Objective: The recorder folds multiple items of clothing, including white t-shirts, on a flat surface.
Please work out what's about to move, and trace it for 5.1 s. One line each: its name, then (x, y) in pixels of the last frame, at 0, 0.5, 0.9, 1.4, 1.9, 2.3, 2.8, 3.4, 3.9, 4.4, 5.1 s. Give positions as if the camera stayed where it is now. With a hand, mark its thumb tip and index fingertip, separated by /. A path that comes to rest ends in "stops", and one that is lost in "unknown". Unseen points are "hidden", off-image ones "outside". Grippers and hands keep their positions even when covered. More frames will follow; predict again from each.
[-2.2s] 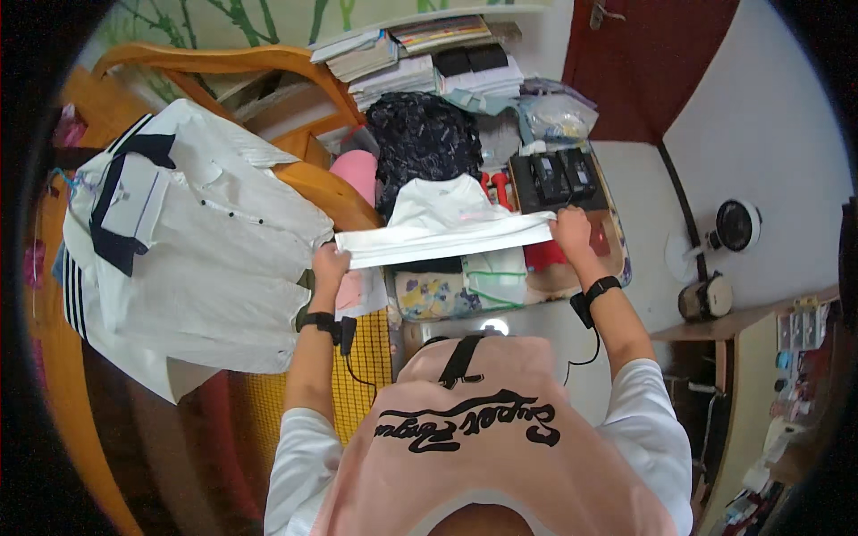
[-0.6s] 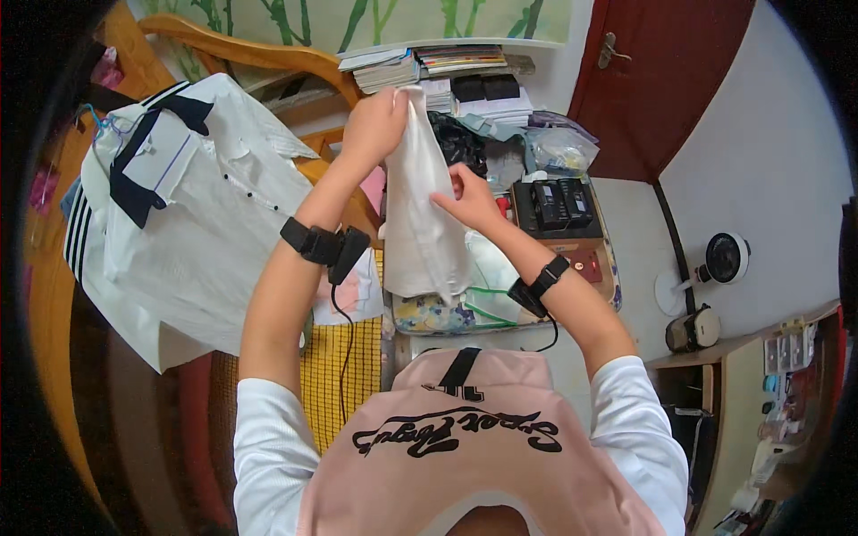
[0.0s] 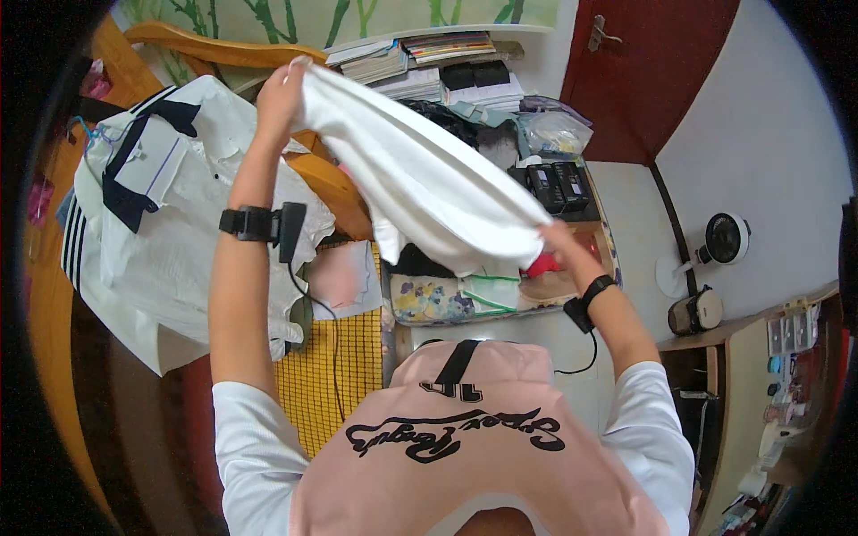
white t-shirt with blue and red lettering: (422, 181) (434, 191) (447, 169) (438, 174) (468, 189) (454, 153) (462, 277) (463, 286) (459, 268) stops
left hand: (297, 63)/(303, 73) (296, 145)/(296, 149) (283, 128)/(279, 118) (281, 148)/(282, 148) (316, 127)/(326, 123) (289, 139)/(295, 129) (359, 331)/(363, 322) (378, 349)/(383, 351) (383, 303)/(381, 305) (398, 227)/(389, 235) (388, 219)/(382, 220)
right hand: (534, 228)/(534, 229) (581, 178)/(579, 164) (601, 109)/(592, 80) (627, 138)/(618, 138) (617, 126)/(603, 117) (615, 131)/(601, 117) (564, 324)/(559, 306) (543, 347)/(537, 345) (531, 314)/(531, 315) (541, 230)/(544, 233) (541, 224)/(547, 229)

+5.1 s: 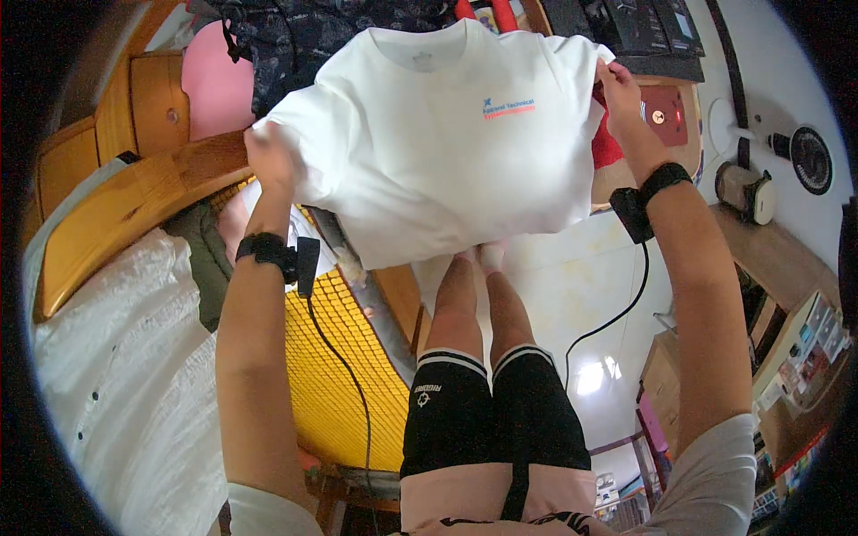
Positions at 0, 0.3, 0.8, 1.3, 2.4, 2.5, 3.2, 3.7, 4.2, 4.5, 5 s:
white t-shirt with blue and red lettering: (452, 150) (446, 148) (444, 150) (459, 152) (459, 169) (465, 168) (464, 172) (449, 108) (444, 111) (452, 118) (445, 117)
left hand: (275, 120)/(269, 120) (231, 139)/(224, 148) (245, 131)/(223, 132) (414, 126)/(395, 104) (378, 275)/(373, 275) (401, 287)/(396, 284) (311, 243)/(302, 231) (284, 109)/(280, 106) (376, 52)/(364, 26) (392, 59)/(378, 38) (372, 66)/(375, 52)
right hand: (596, 59)/(604, 65) (654, 79)/(658, 87) (605, 82)/(611, 85) (485, 144)/(491, 120) (563, 242)/(569, 237) (562, 274)/(569, 264) (643, 199)/(629, 190) (623, 79)/(608, 69) (510, 45)/(505, 15) (516, 54)/(513, 35) (511, 61)/(498, 23)

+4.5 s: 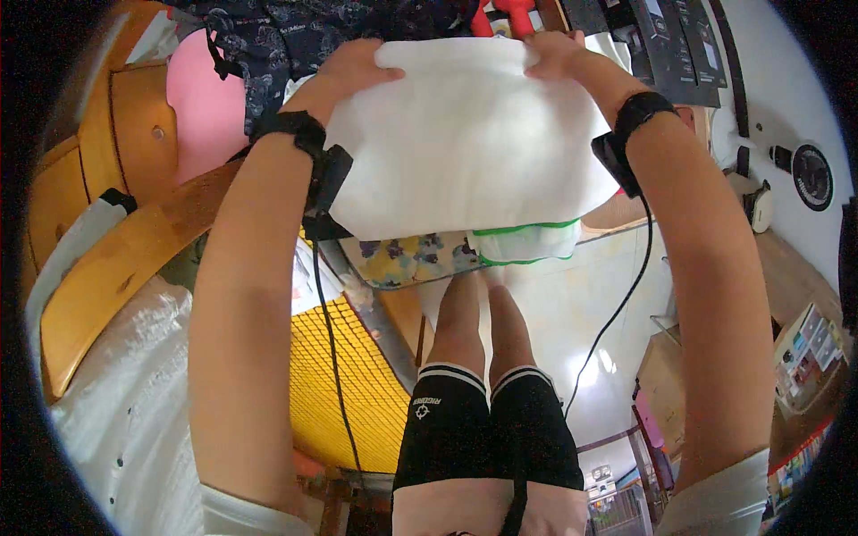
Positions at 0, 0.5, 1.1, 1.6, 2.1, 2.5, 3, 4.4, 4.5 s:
white t-shirt with blue and red lettering: (463, 141) (456, 142) (465, 151) (479, 150) (474, 166) (481, 167) (472, 164) (474, 169) (473, 172)
left hand: (400, 76)/(383, 50) (380, 88)/(384, 72) (341, 96)/(348, 68) (296, 222)/(318, 200) (368, 254)/(373, 226) (398, 181)/(396, 159) (574, 265)/(573, 262) stops
right hand: (532, 74)/(528, 52) (527, 81)/(513, 38) (563, 75)/(565, 53) (652, 204)/(640, 188) (560, 246)/(557, 229) (615, 146)/(621, 142) (584, 159)/(576, 153) stops

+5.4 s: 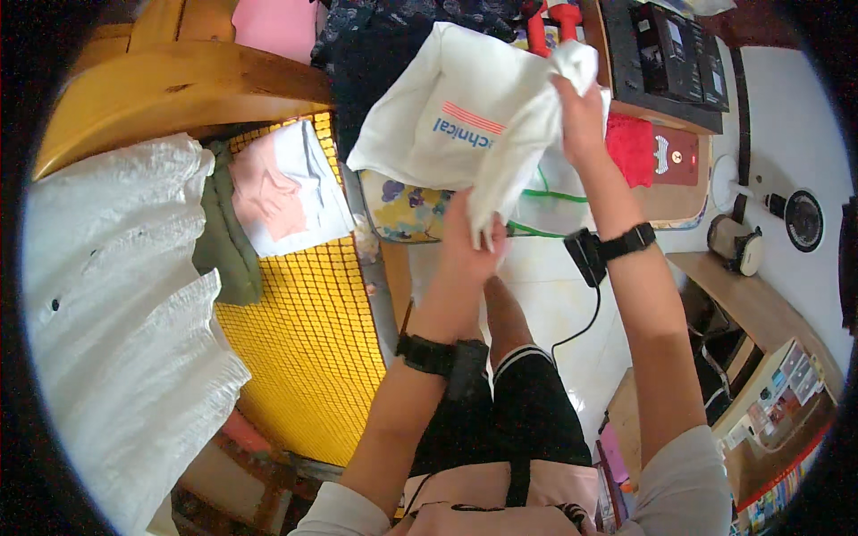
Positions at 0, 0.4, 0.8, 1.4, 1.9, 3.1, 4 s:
white t-shirt with blue and red lettering: (469, 121) (442, 116) (450, 111) (455, 117) (538, 236) (557, 160) hidden
left hand: (465, 188)/(481, 194) (347, 182)/(365, 172) (425, 92)/(380, 68) (413, 101)/(401, 88) (463, 243)/(453, 221) (447, 258)/(439, 252) (436, 504)/(435, 497)
right hand: (554, 77)/(559, 66) (497, 91)/(498, 82) (515, 81)/(523, 85) (497, 135)/(499, 124) (591, 266)/(597, 235) (574, 235)/(575, 230) (408, 506)/(403, 498)

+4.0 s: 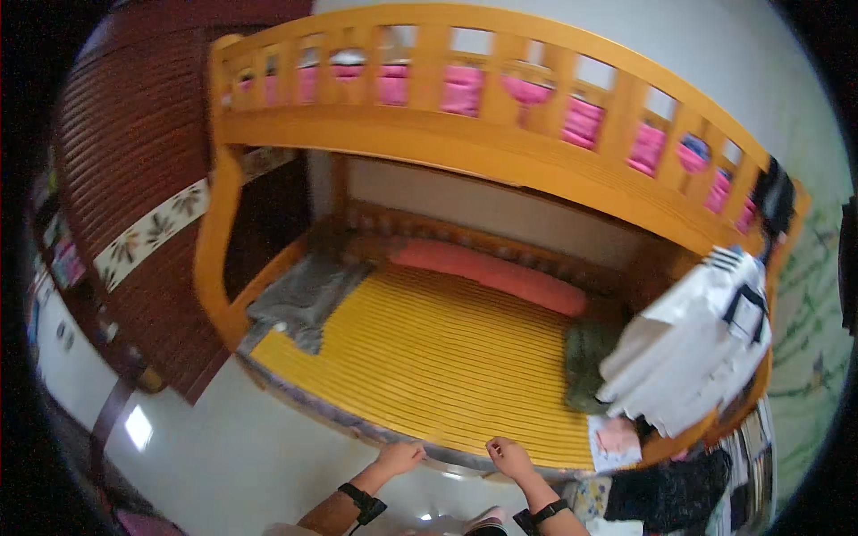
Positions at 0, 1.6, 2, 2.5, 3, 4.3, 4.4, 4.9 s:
plain white garment: hidden hidden hidden hidden outside (121, 415) (120, 436) (107, 454)
left hand: (425, 453)/(421, 452) outside outside (369, 8)/(373, 16) (361, 2)/outside (96, 408)/(90, 391) (93, 429)/(86, 416) unknown
right hand: (489, 448)/(491, 446) outside/(408, 3) (388, 0)/(412, 1) (374, 12)/(387, 20) outside (130, 364)/(140, 347) (122, 378)/(128, 363) (116, 410)/(107, 412)

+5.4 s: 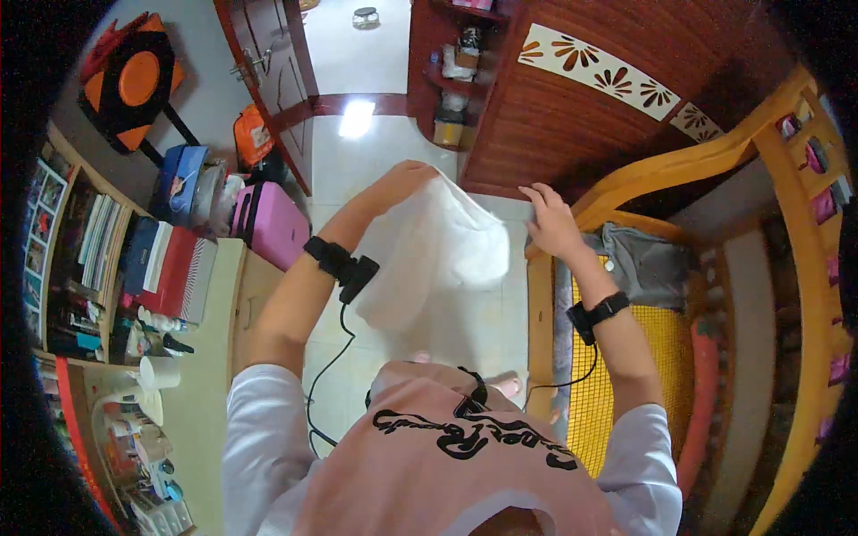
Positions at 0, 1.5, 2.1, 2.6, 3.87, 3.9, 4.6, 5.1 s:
plain white garment: (440, 248) (475, 248) (479, 248) (491, 291) (565, 508) (568, 509) outside outside
left hand: (436, 173)/(440, 182) (487, 203)/(485, 201) (483, 196)/(483, 192) (522, 252)/(541, 241) (603, 480)/(592, 481) (601, 484)/(591, 484) (554, 534)/(539, 528) outside
right hand: (531, 220)/(524, 196) (439, 297)/(418, 286) (423, 296)/(410, 285) (522, 269)/(543, 258) outside outside outside outside

